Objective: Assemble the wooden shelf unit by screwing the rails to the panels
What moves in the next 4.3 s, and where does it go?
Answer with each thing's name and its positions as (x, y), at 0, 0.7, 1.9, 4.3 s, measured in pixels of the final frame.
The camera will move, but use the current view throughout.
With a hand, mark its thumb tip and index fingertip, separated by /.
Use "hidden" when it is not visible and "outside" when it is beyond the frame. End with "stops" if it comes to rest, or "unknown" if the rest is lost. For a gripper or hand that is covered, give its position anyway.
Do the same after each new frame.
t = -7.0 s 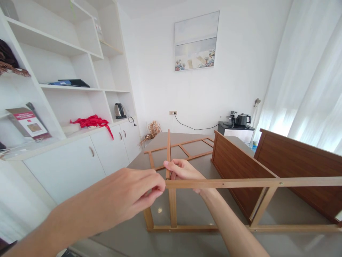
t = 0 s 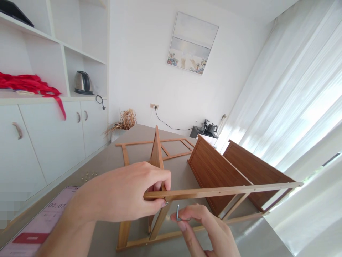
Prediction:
metal hex key: (177, 213) (169, 210) (164, 212) (164, 211)
right hand: (182, 221)/(181, 221) (179, 217)/(175, 217) (152, 222)/(151, 225) (163, 224)/(161, 225)

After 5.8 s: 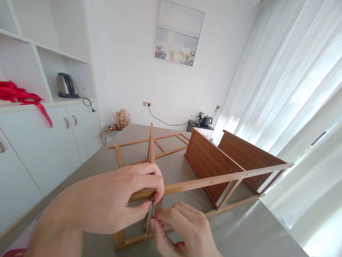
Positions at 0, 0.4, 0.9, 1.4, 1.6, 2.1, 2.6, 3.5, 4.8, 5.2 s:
left hand: (144, 203)/(153, 207) (145, 203)/(152, 206) (144, 202)/(151, 208) (146, 197)/(151, 205) stops
right hand: (159, 219)/(156, 223) (160, 218)/(157, 223) (162, 218)/(159, 226) (162, 215)/(160, 225) (164, 218)/(157, 226) (170, 211)/(164, 212) (176, 213)/(166, 211) (157, 221)/(153, 223) (163, 217)/(161, 219) (166, 215)/(168, 223)

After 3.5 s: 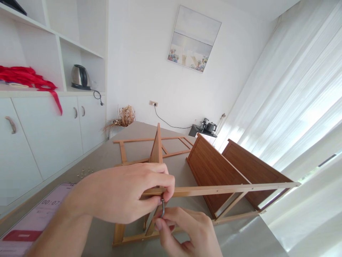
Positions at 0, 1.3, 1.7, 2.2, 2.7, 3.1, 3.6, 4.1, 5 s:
left hand: (154, 196)/(161, 207) (155, 196)/(162, 205) (154, 197)/(161, 207) (152, 196)/(160, 205) (154, 197)/(161, 205) (152, 196)/(161, 205) (154, 195)/(162, 207) (152, 195)/(160, 198) (153, 195)/(158, 204)
right hand: (162, 222)/(158, 223) (169, 219)/(167, 221) (174, 217)/(173, 226) (161, 221)/(155, 222) (168, 219)/(161, 224) (169, 217)/(166, 230) (168, 218)/(166, 230) (172, 220)/(163, 211) (151, 227)/(143, 227)

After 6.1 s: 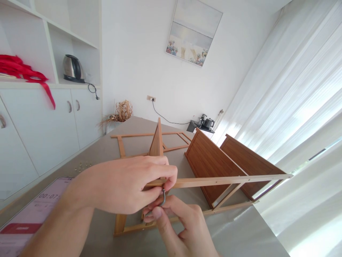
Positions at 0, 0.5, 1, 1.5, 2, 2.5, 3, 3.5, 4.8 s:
metal hex key: (164, 200) (167, 199) (165, 199) (165, 199) (165, 199) (165, 199) (157, 205) (168, 198) (162, 206)
right hand: (156, 211)/(150, 216) (170, 211)/(163, 215) (172, 207)/(166, 209) (176, 210)/(167, 202) (186, 205)/(172, 198) (173, 209)/(174, 219) (157, 221)/(157, 227) (181, 205)/(174, 206) (163, 218)/(161, 227)

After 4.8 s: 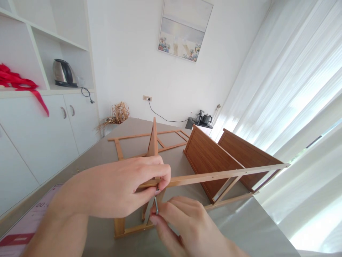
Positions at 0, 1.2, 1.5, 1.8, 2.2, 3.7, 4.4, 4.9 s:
metal hex key: (157, 206) (158, 200) (157, 204) (159, 198) (160, 197) (160, 199) (160, 199) (153, 202)
left hand: (152, 187)/(158, 193) (151, 185)/(158, 192) (151, 186)/(156, 193) (150, 187)/(155, 189) (151, 185)/(151, 186) stops
right hand: (158, 218)/(157, 227) (150, 216)/(148, 225) (158, 218)/(160, 226) (165, 208)/(163, 205) (170, 206)/(166, 203) (166, 208)/(167, 211) (164, 209)/(168, 224) (150, 218)/(147, 226)

